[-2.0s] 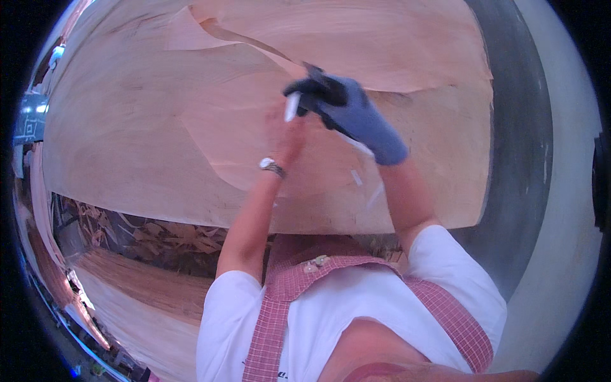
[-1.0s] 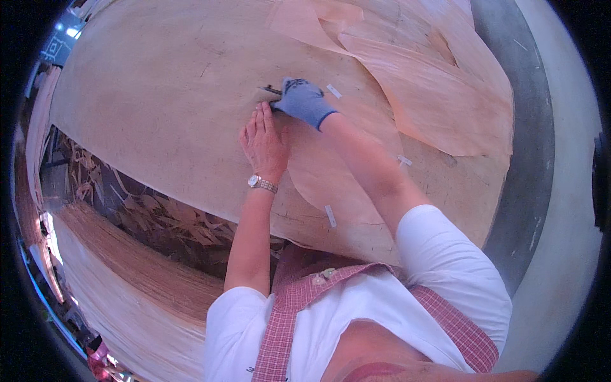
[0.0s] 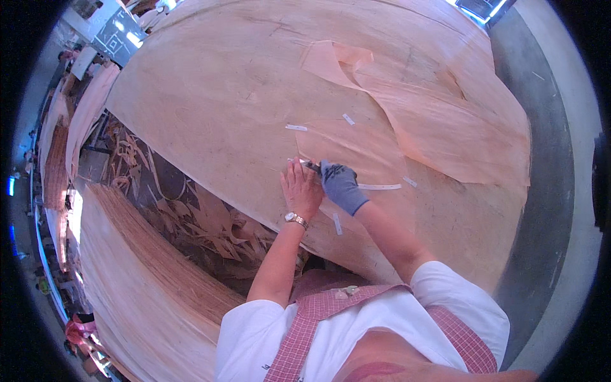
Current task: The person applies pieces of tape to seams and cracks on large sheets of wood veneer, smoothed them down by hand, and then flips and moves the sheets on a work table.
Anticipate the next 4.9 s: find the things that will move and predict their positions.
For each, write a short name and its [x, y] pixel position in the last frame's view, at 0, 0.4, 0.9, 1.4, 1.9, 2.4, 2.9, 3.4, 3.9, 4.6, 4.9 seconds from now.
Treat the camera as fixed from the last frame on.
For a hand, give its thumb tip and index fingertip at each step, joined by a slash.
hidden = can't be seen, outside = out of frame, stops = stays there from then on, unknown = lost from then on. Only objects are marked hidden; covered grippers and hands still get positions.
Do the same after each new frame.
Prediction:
small utility knife: [312, 166] [289, 246] [458, 230] [459, 237] [468, 224] [463, 240] [464, 252] [466, 259] [296, 79] [236, 72] [258, 62]
long white tape strip: [368, 186] [288, 270] [262, 225] [254, 230] [248, 212] [251, 212] [258, 221] [262, 238] [265, 90] [222, 70] [239, 64]
large tan veneer sheet: [277, 100] [277, 100] [355, 118] [355, 119] [335, 119] [319, 127] [324, 141] [325, 150] [297, 71] [245, 66] [271, 104]
left hand: [319, 181]/[314, 159] [314, 173]/[307, 154] [256, 140]/[245, 124] [257, 149]/[243, 132] [262, 124]/[247, 107] [267, 128]/[249, 111] [275, 143]/[254, 122] [275, 149]/[255, 133] [323, 29]/[312, 31] [309, 48]/[309, 37] [285, 74]/[294, 55]
right hand: [324, 174]/[327, 171] [296, 259]/[297, 250] [455, 232]/[466, 225] [456, 241]/[465, 233] [465, 227]/[474, 219] [462, 238]/[470, 232] [463, 251]/[473, 246] [466, 260]/[474, 253] [296, 94]/[301, 82] [227, 77]/[236, 78] [247, 65]/[247, 72]

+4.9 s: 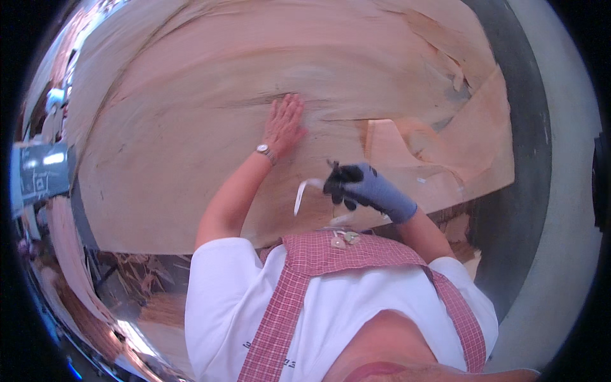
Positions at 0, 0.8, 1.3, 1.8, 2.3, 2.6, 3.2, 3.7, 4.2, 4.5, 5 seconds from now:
small utility knife: [334, 174] [335, 116] [334, 120] [336, 119] [320, 91] [302, 104] [306, 118] [427, 165] [398, 125] [390, 122] [387, 122]
long white tape strip: [307, 184] [320, 120] [319, 120] [326, 122] [303, 99] [285, 112] [300, 125] [410, 164] [387, 120] [381, 124] [384, 149]
curled pink veneer piece: [463, 143] [463, 143] [463, 143] [463, 143] [463, 143] [463, 143] [463, 143] [462, 142] [473, 135] stops
left hand: [305, 127]/[304, 99] [304, 105]/[313, 86] [306, 107]/[312, 97] [307, 122]/[318, 111] [288, 109]/[290, 92] [271, 109]/[276, 94] [281, 132]/[286, 110] [392, 138]/[395, 123] [405, 78]/[403, 63] [370, 132]/[381, 122] [374, 135]/[385, 123]
right hand: [332, 188]/[327, 190] [323, 120]/[322, 126] [324, 127]/[322, 132] [330, 128]/[334, 132] [309, 102]/[308, 106] [289, 113]/[289, 119] [306, 128]/[316, 127] [411, 172]/[406, 172] [391, 129]/[387, 129] [384, 126]/[380, 130] [382, 129]/[383, 132]

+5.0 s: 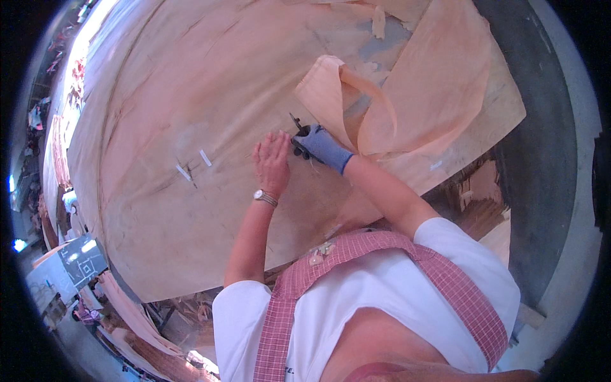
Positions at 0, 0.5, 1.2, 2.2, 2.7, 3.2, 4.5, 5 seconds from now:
small utility knife: [299, 126] [290, 116] [247, 72] [207, 48] [223, 48] [200, 63] [190, 68] [150, 132]
long white tape strip: [307, 159] [292, 131] [253, 94] [208, 61] [217, 59] [191, 77] hidden hidden
left hand: [280, 154]/[285, 135] [286, 151]/[287, 132] [208, 72]/[191, 66] [207, 68]/[197, 64] [215, 68]/[209, 56] [202, 107]/[180, 104] [178, 148]/[174, 145] [180, 139]/[167, 132]
right hand: [293, 139]/[300, 138] [290, 130]/[292, 132] [239, 83]/[245, 87] [207, 58]/[215, 49] [221, 60]/[235, 59] [198, 76]/[200, 76] [190, 81]/[193, 82] [157, 133]/[155, 126]

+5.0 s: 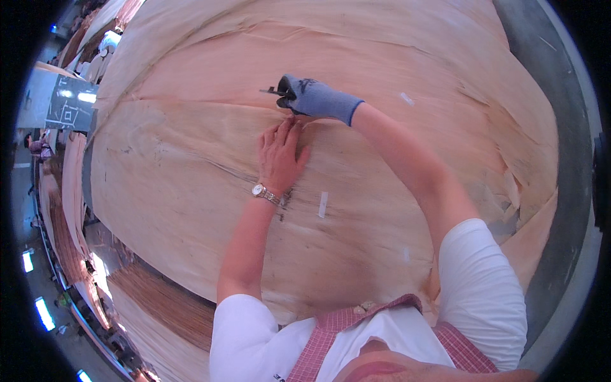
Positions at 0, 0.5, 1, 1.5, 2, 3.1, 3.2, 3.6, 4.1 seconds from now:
small utility knife: [275, 93] [317, 87] [483, 315] [512, 284] [513, 316] [503, 293] [498, 294] [493, 306] hidden
curled pink veneer piece: [523, 246] [523, 246] [523, 246] [503, 274] [497, 281] [467, 214] [438, 240] stops
large tan veneer sheet: [325, 220] [325, 220] [325, 220] [325, 220] [325, 220] [377, 265] [372, 264] [373, 278] [349, 255]
left hand: [306, 146]/[301, 123] [304, 147]/[299, 124] [409, 209]/[414, 185] [432, 299]/[444, 288] [448, 319]/[462, 309] [366, 245]/[352, 233] [358, 258]/[344, 244] [337, 269]/[338, 249] [319, 265]/[310, 249]
right hand: [283, 103]/[285, 91] [330, 95]/[339, 87] [479, 315]/[484, 311] [507, 286]/[507, 288] [514, 310]/[514, 304] [503, 294]/[511, 289] [498, 294]/[506, 289] [491, 307]/[500, 301] [498, 304]/[504, 300]

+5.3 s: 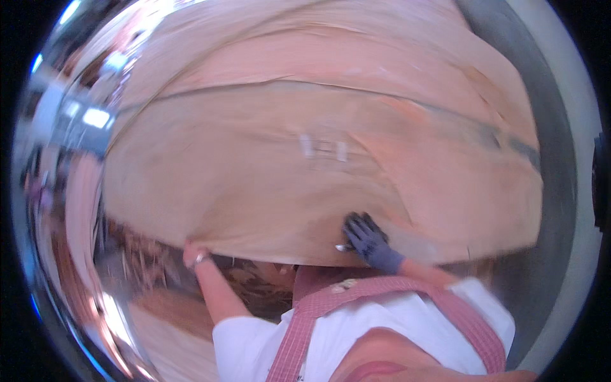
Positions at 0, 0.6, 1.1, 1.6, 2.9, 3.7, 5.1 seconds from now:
small utility knife: [347, 247] [391, 234] [502, 210] [503, 175] [519, 183] [511, 164] [507, 156]
curled pink veneer piece: [453, 186] [421, 188] [412, 182] [393, 175] [423, 205] [419, 204] [423, 198]
large tan veneer sheet: [305, 186] [358, 214] [484, 212] stops
left hand: [192, 266]/[183, 262] [219, 220]/[204, 212] [367, 176]/[357, 174] [330, 167]/[320, 157] [474, 181]/[476, 179] [451, 143]/[451, 139] [453, 177]/[443, 157]
right hand: [344, 252]/[339, 231] [396, 239]/[399, 223] [502, 211]/[493, 208] [501, 179]/[503, 172] [521, 186]/[523, 182] [513, 168]/[513, 165] [508, 158]/[509, 154]

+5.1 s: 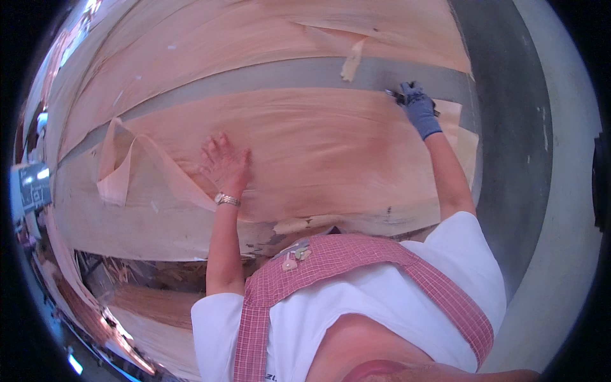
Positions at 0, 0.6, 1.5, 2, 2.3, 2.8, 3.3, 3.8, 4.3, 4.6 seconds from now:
small utility knife: [396, 95] [363, 137] [401, 156] [441, 168] [422, 157] [429, 159] [263, 102] [165, 101] [259, 120] [370, 131]
curled pink veneer piece: [310, 153] [327, 156] [326, 158] [342, 160] [330, 166] [300, 158] [260, 156] [236, 160] [228, 152] [246, 153]
left hand: [247, 152]/[221, 134] [237, 153]/[217, 134] [234, 146]/[213, 130] [225, 144]/[206, 126] [229, 147]/[208, 130] [211, 132]/[190, 120] [171, 118]/[159, 111] [164, 120]/[152, 113] [153, 124]/[143, 131] [158, 131]/[151, 136]
right hand: [397, 98]/[401, 91] [363, 138]/[381, 118] [404, 157]/[421, 149] [439, 171]/[450, 168] [427, 159]/[437, 150] [428, 158]/[435, 147] [267, 111]/[266, 101] [166, 107]/[174, 96] [266, 120]/[263, 107] [370, 135]/[379, 118]

